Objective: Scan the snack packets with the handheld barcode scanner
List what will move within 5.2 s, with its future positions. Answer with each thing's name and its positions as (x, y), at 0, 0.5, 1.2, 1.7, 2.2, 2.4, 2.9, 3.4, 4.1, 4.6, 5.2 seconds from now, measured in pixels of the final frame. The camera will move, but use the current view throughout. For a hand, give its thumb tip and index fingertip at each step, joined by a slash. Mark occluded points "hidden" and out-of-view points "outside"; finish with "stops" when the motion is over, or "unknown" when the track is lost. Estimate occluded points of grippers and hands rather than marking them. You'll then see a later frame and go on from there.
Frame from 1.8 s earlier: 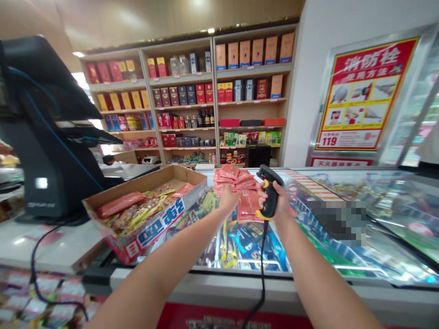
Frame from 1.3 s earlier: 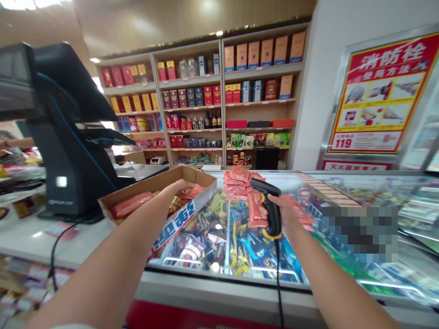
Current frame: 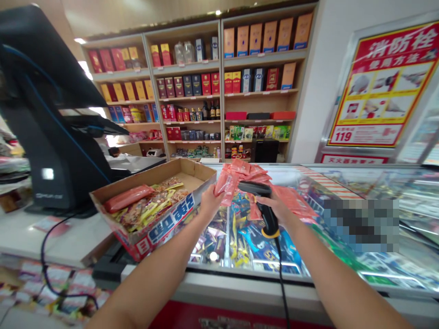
black and yellow barcode scanner: (264, 206) (264, 205) (266, 203) (294, 188) (303, 185) (293, 189) (268, 205) (268, 205) (265, 203) (262, 206) (268, 201)
salmon-red snack packet: (227, 184) (228, 184) (225, 188) (245, 188) (270, 195) (266, 194) hidden hidden hidden hidden hidden
salmon-red snack packet: (128, 197) (128, 197) (128, 197) (128, 197) (128, 197) (128, 197) (137, 191) (146, 185) (227, 192) stops
left hand: (223, 192)/(220, 193) (224, 193)/(221, 193) (220, 192)/(216, 195) (242, 187)/(241, 189) (263, 194)/(255, 187) (246, 181)/(242, 173) unknown
right hand: (254, 198)/(253, 199) (254, 198)/(254, 201) (257, 197)/(256, 199) (301, 178)/(288, 181) (311, 179)/(297, 179) (297, 180)/(285, 182) (263, 194)/(257, 198) (262, 195)/(256, 199) (253, 199)/(255, 200) (251, 203)/(252, 203) (261, 193)/(261, 195)

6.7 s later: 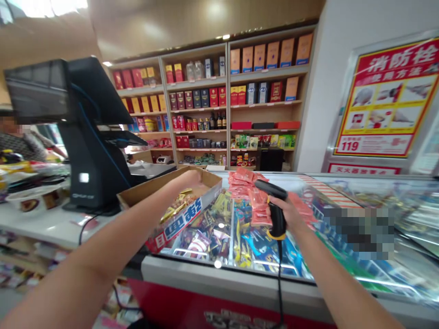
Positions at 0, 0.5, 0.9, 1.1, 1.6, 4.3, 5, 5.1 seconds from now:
black and yellow barcode scanner: (275, 207) (244, 206) (242, 204) (241, 205) (243, 202) (265, 191) stops
clear snack packet with yellow label: hidden hidden hidden (181, 188) (214, 180) (242, 215) stops
clear snack packet with yellow label: hidden hidden hidden hidden hidden (187, 199) (228, 186) (230, 189)
left hand: (202, 186)/(198, 186) (191, 184)/(186, 183) (183, 194)/(178, 190) (183, 186)/(180, 183) (214, 180)/(210, 177) (202, 189)/(196, 191) (226, 186)/(220, 184) (227, 189)/(221, 188)
right hand: (268, 196)/(266, 201) (237, 200)/(238, 202) (236, 202)/(236, 203) (235, 202)/(235, 204) (237, 199)/(237, 201) (263, 185)/(259, 187) stops

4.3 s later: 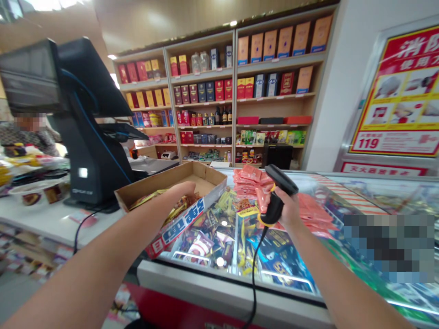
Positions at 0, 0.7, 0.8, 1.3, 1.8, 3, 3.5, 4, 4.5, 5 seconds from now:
black and yellow barcode scanner: (277, 194) (276, 194) (275, 195) (266, 201) (255, 217) (290, 188) (295, 187) (286, 191) stops
clear snack packet with yellow label: (188, 199) (235, 188) (236, 191) (224, 200) (215, 205) (236, 200) (247, 203) stops
clear snack packet with yellow label: hidden hidden hidden hidden hidden hidden hidden (184, 202) (184, 201) (196, 176)
left hand: (205, 188)/(199, 190) (231, 186)/(225, 183) (232, 189)/(226, 188) (226, 192)/(226, 194) (231, 200)/(225, 204) (231, 191)/(230, 194) unknown
right hand: (275, 187)/(271, 189) (273, 189)/(269, 190) (272, 189)/(268, 191) (261, 196)/(258, 196) (249, 210)/(245, 211) (290, 180)/(282, 184) (296, 178)/(288, 182) (286, 181)/(280, 186) (285, 183)/(276, 186) (283, 183)/(276, 187)

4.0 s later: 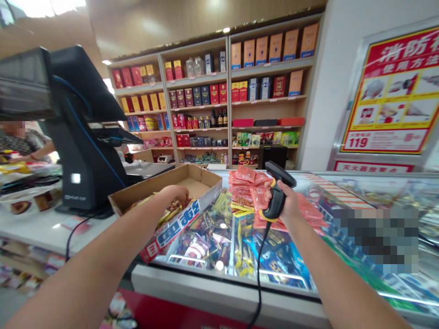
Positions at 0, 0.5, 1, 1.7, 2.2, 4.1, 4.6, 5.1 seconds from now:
black and yellow barcode scanner: (278, 190) (277, 191) (275, 191) (261, 205) (257, 209) (271, 194) (270, 195) hidden
clear snack packet with yellow label: (179, 205) (179, 204) (190, 178) (219, 183) (218, 184) (240, 211) stops
clear snack packet with yellow label: hidden hidden hidden hidden hidden hidden (179, 202) (203, 165)
left hand: (182, 209)/(188, 201) (187, 204)/(185, 201) (184, 175)/(182, 177) (213, 187)/(212, 190) (212, 187)/(213, 191) (197, 201)/(190, 198) (182, 203)/(185, 200) (195, 164)/(196, 164)
right hand: (278, 181)/(272, 186) (276, 182)/(269, 185) (274, 183)/(268, 187) (251, 199)/(254, 202) (246, 205)/(246, 206) (266, 184)/(263, 190) (265, 184)/(262, 190) unknown

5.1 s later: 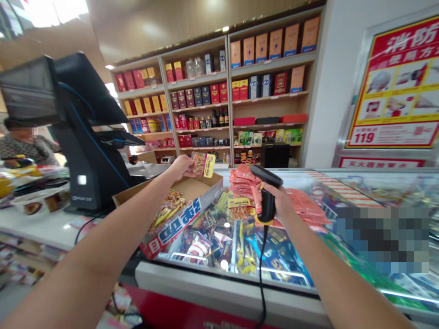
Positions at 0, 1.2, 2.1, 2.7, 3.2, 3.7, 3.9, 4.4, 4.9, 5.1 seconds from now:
black and yellow barcode scanner: hidden (249, 209) (264, 195) (264, 195) (262, 196) (261, 196) (260, 197) (259, 204) (249, 215) (249, 216)
clear snack packet with yellow label: (202, 164) (204, 188) (223, 195) (219, 207) stops
clear snack packet with yellow label: hidden hidden hidden hidden (171, 199) (181, 178) (196, 163) (207, 191) stops
left hand: (195, 164)/(196, 164) (221, 197)/(216, 202) (223, 197)/(219, 201) (213, 191)/(210, 192) (183, 188)/(173, 189) (185, 177)/(181, 176) (194, 163)/(191, 159) (214, 183)/(214, 184) (211, 184)/(213, 184) (210, 184)/(213, 184)

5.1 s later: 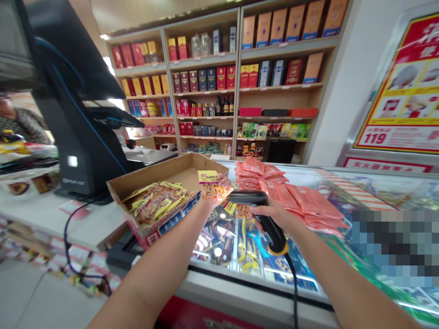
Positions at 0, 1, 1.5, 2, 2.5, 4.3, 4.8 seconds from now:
black and yellow barcode scanner: (262, 214) (268, 206) (276, 194) (273, 197) (273, 197) (263, 206) hidden
clear snack packet with yellow label: (211, 185) (222, 182) (235, 192) (236, 199) (236, 199) (236, 199) hidden
clear snack packet with yellow label: hidden hidden hidden hidden (176, 194) (219, 188) (237, 201)
left hand: (215, 175)/(218, 176) (227, 179)/(226, 181) (229, 190)/(230, 179) unknown
right hand: (250, 208)/(251, 213) (257, 197)/(256, 201) (270, 184)/(267, 189) (265, 188)/(264, 194) (264, 188)/(263, 192) (252, 200)/(255, 206) unknown

